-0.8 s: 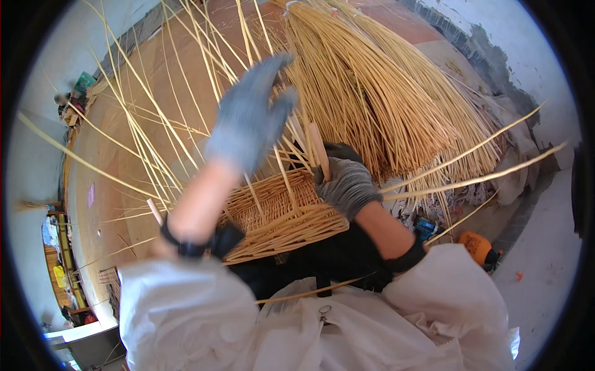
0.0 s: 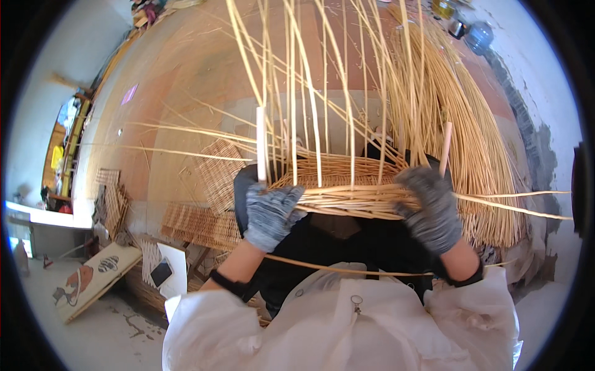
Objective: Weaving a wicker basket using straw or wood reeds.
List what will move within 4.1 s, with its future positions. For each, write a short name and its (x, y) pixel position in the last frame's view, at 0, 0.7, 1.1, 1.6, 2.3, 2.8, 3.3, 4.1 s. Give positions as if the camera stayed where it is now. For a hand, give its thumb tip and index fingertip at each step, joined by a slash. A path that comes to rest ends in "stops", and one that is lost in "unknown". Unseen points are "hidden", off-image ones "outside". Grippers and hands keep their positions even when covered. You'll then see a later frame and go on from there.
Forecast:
partly woven wicker basket: (346, 185) (338, 183) (334, 174) (342, 183) (346, 181) (347, 184) stops
single long weaving reed: (381, 274) (421, 237) (396, 211) (405, 197) (324, 107) (359, 88) (437, 158) (449, 189)
left hand: (301, 216)/(299, 186) (302, 218)/(308, 207) (217, 161)/(261, 166) (263, 158)/(248, 149) (321, 182)/(311, 192) (317, 184)/(304, 190) (329, 172)/(307, 175) (361, 189)/(350, 179)
right hand: (398, 205)/(402, 177) (405, 225)/(393, 208) (383, 193)/(376, 183) (361, 184)/(354, 189) (319, 110)/(309, 81) (338, 64)/(344, 64) (404, 153)/(407, 155) (454, 170)/(448, 169)

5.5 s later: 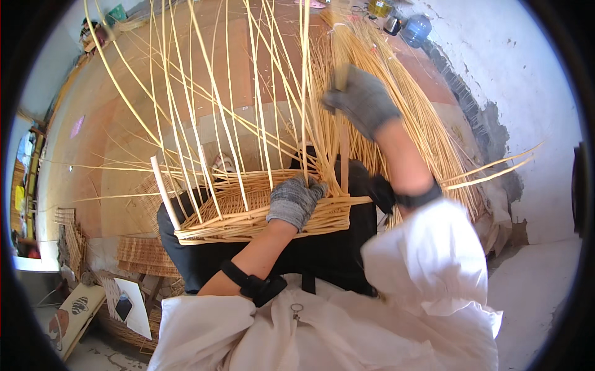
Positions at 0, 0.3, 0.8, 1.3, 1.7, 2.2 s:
partly woven wicker basket: (260, 206) (258, 207) (262, 203) (277, 161) (260, 183) (254, 206)
left hand: (325, 185)/(310, 188) (329, 215)/(312, 173) (186, 203)/(182, 202) (174, 184)/(180, 191) (157, 190)/(164, 201) (305, 222)/(300, 183)
right hand: (361, 101)/(365, 97) (370, 120)/(381, 93) (337, 172)/(357, 162) (353, 96)/(371, 95) (371, 117)/(391, 121) (320, 222)/(319, 179)

